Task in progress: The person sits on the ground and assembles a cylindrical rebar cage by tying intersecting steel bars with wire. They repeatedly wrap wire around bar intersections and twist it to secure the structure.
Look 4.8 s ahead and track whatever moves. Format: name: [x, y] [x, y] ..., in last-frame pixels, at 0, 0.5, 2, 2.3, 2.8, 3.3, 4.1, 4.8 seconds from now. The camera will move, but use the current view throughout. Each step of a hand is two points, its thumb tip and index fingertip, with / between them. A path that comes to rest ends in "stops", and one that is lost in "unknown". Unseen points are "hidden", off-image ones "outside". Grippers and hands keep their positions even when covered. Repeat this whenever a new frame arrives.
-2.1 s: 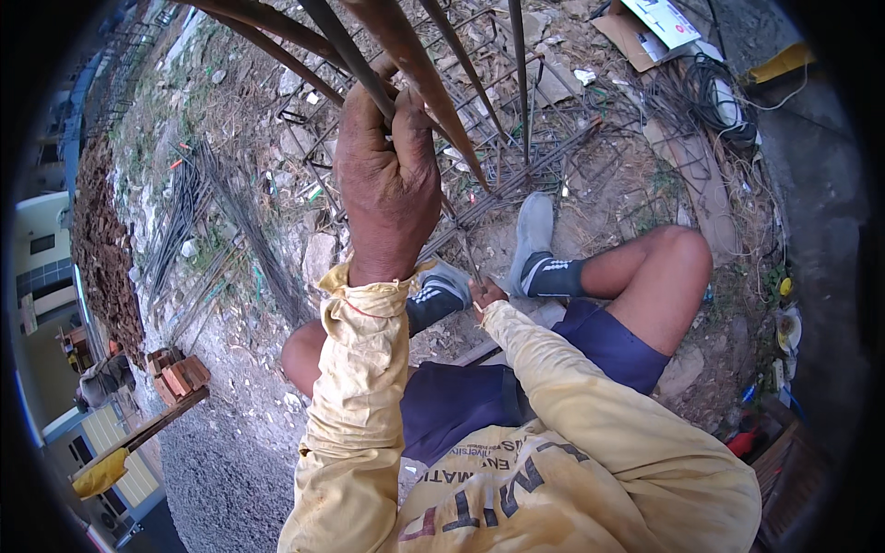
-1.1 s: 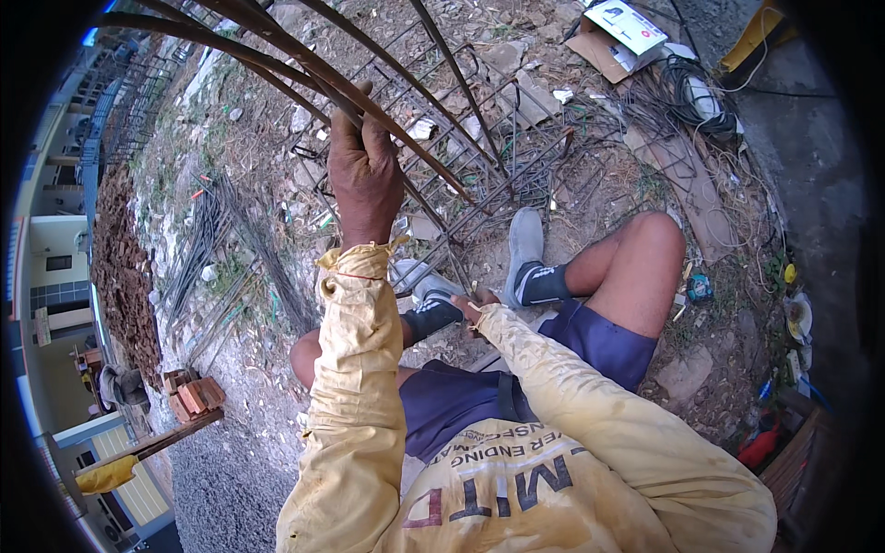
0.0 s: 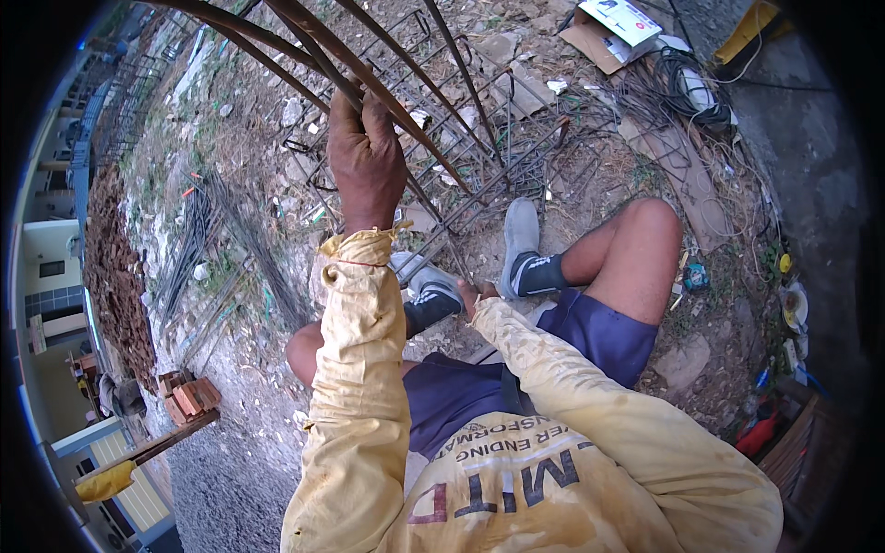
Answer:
rusty rebar cage: [419, 131] [419, 132] [436, 140] [440, 143] [388, 157] [316, 138] [216, 148] [336, 311]
steel tying pincers: [460, 270] [462, 288] [458, 277] [477, 266] [543, 225] outside outside outside
left hand: [375, 95]/[372, 75] [376, 95]/[372, 75] [372, 92]/[366, 71] [365, 92]/[355, 69] [393, 164]/[380, 133] [390, 159]/[359, 144] unknown
right hand: [455, 280]/[467, 292] [472, 268]/[453, 301] [461, 276]/[446, 288] [476, 271]/[464, 271] [492, 230]/[479, 202] [234, 158]/[228, 95] [228, 51]/[265, 35] [231, 33]/[284, 14]

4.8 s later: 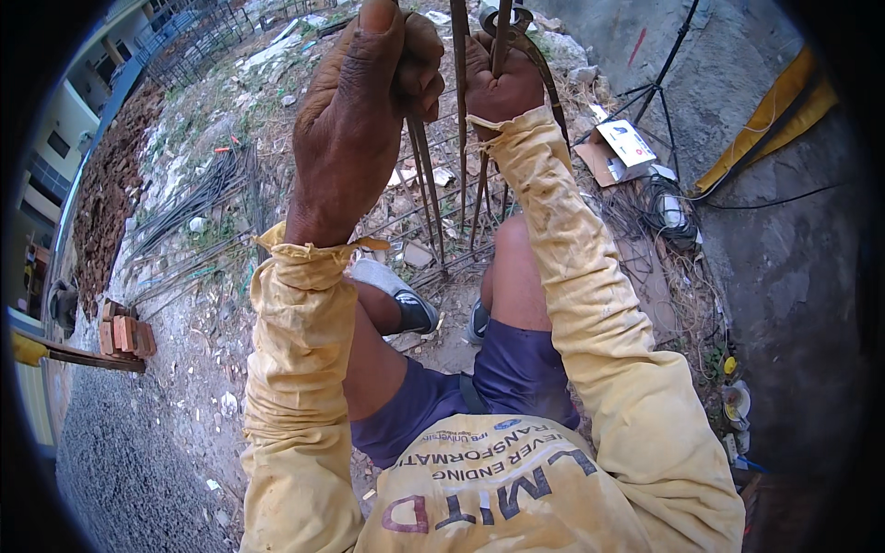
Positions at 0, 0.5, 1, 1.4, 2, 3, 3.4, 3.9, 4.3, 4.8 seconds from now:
rusty rebar cage: [456, 166] [423, 168] [392, 173] [424, 172] [480, 186] [458, 184] [430, 206] [426, 217] [436, 215] [436, 215]
steel tying pincers: [532, 62] [540, 59] [536, 51] [551, 62] [528, 87] [649, 235] [692, 246] [644, 222] [494, 314] [444, 309]
left hand: [359, 11]/[431, 43] [226, 91]/[314, 133] [160, 295]/[242, 291] [183, 85]/[235, 104] [303, 42]/[357, 69] [444, 234]/[428, 224] [438, 275]/[426, 264] [427, 283]/[432, 272] [425, 274]/[431, 269] [427, 271]/[431, 269]
right hand: [465, 40]/[474, 49] [452, 65]/[471, 49] [463, 52]/[481, 43] [460, 57]/[474, 55] [423, 68]/[429, 62] [642, 214]/[647, 239] [714, 236]/[703, 247] [674, 208]/[661, 212] [488, 293]/[482, 299] [440, 305]/[439, 302]

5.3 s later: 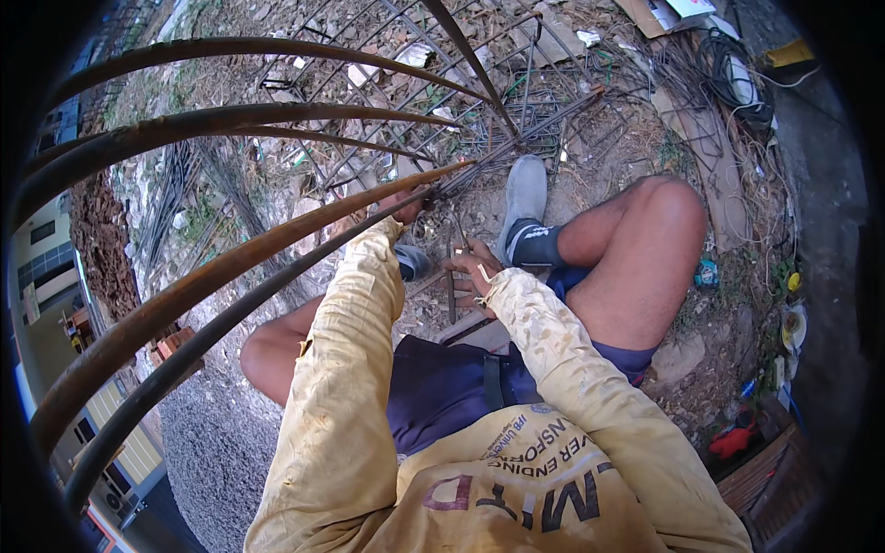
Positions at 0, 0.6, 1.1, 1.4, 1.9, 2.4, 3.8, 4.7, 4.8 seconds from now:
steel tying pincers: [458, 256] [478, 243] [488, 242] [502, 217] [498, 244] [478, 246] [482, 245] [481, 239] [481, 237]
right hand: [455, 258]/[455, 244] [481, 253]/[472, 233] [474, 246]/[489, 248] [496, 233]/[525, 234] [484, 254]/[493, 252] [482, 231]/[470, 260] [491, 233]/[482, 265] [481, 256]/[505, 240] [484, 240]/[491, 254]

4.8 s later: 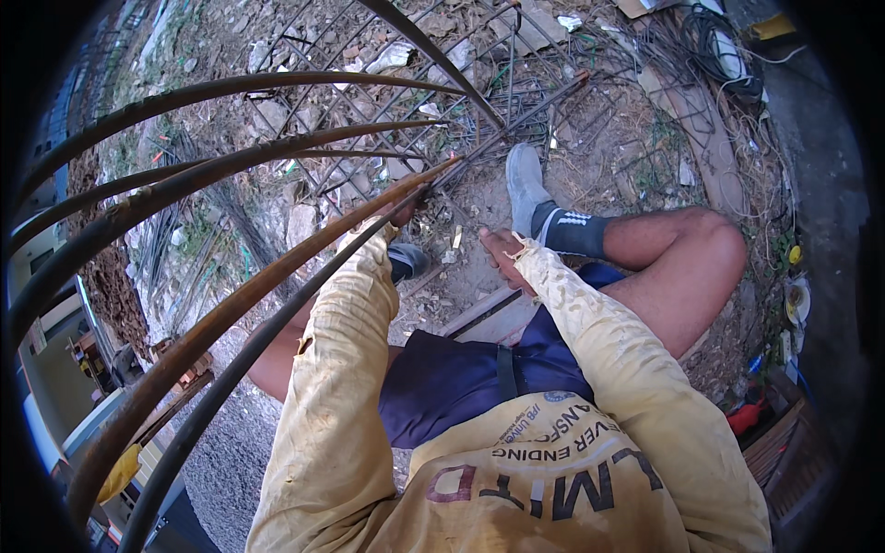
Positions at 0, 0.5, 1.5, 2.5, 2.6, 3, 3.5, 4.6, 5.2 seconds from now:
rusty rebar cage: [412, 116] [403, 114] [420, 98] [412, 78] [413, 52] [347, 30] [277, 47] [356, 49] [342, 47]
steel tying pincers: [477, 231] [480, 236] [626, 167] [599, 159] [608, 156] [592, 151] [606, 174] hidden [512, 184]
left hand: [423, 189]/[428, 181] [409, 197]/[399, 176] [438, 178]/[424, 187] [400, 102]/[396, 144] [387, 79]/[375, 132] [268, 46]/[260, 103] [177, 17]/[186, 41] [231, 31]/[237, 71] [152, 91]/[158, 79]
right hand: [480, 234]/[488, 247] [491, 223]/[490, 249] [588, 186]/[594, 174] [564, 178]/[562, 164] [566, 177]/[565, 164] [552, 183]/[552, 165] [565, 177]/[568, 172] [454, 179]/[461, 176] [498, 197]/[507, 198]

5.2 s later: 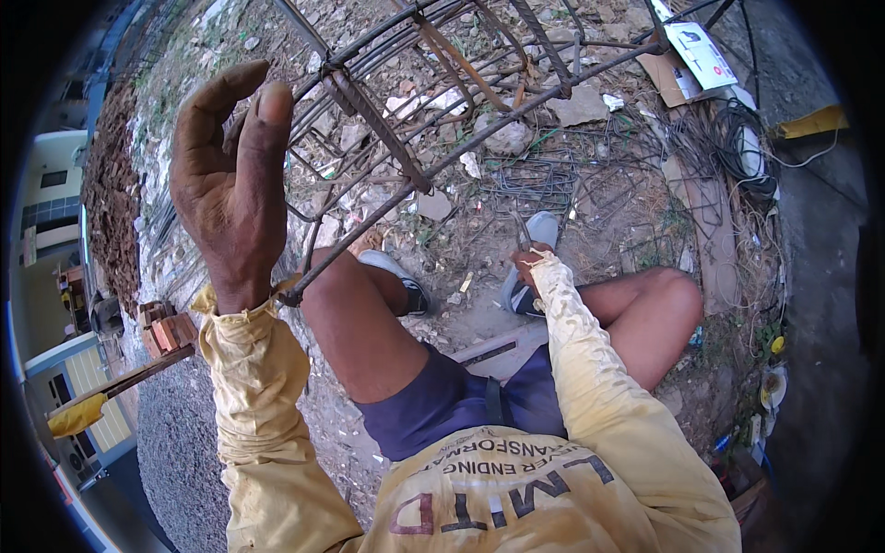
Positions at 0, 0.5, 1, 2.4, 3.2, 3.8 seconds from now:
steel tying pincers: [526, 246] [616, 284] [638, 260] [577, 240] [552, 252] [523, 216]
left hand: [281, 104]/[269, 83] [552, 290]/[552, 277] [543, 226]/[540, 228] [529, 283]/[535, 293] [384, 224]/[403, 190] [382, 216]/[405, 184]
right hand: [510, 256]/[518, 257] [588, 301]/[599, 294] [619, 271]/[620, 279] [535, 251]/[551, 230] [530, 254]/[531, 245] [498, 223]/[501, 211]

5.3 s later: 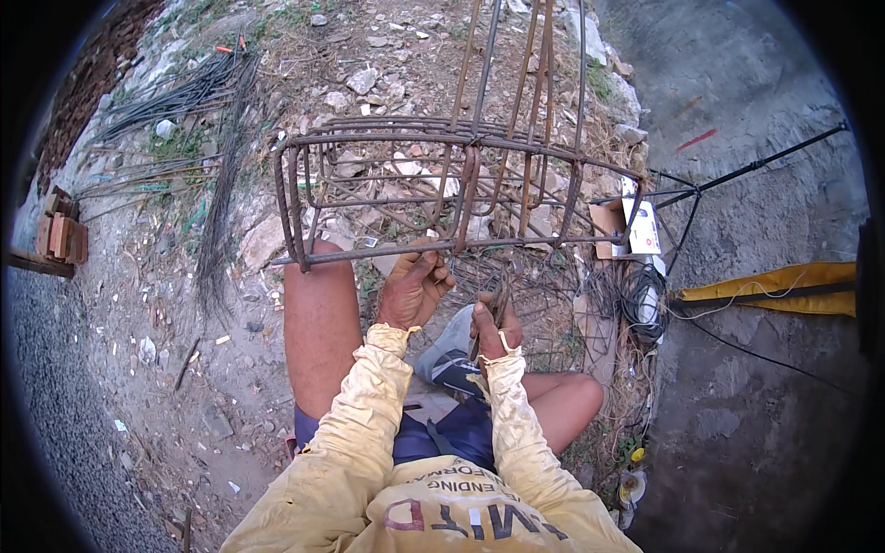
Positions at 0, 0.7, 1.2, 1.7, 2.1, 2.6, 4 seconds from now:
steel tying pincers: [498, 307] [499, 314] [512, 313] [502, 304] [468, 274] [470, 265] [464, 263]
left hand: [428, 255]/[432, 248] [415, 255]/[419, 233] [423, 257]/[426, 248] [415, 253]/[421, 247] [420, 252]/[426, 251] [413, 258]/[421, 251] [419, 254]/[432, 255]
right hand: [480, 306]/[480, 297] [481, 309]/[483, 301] [500, 309]/[508, 301] [475, 298]/[474, 298] [430, 266]/[426, 262] [447, 259]/[448, 258] [443, 275]/[447, 277]

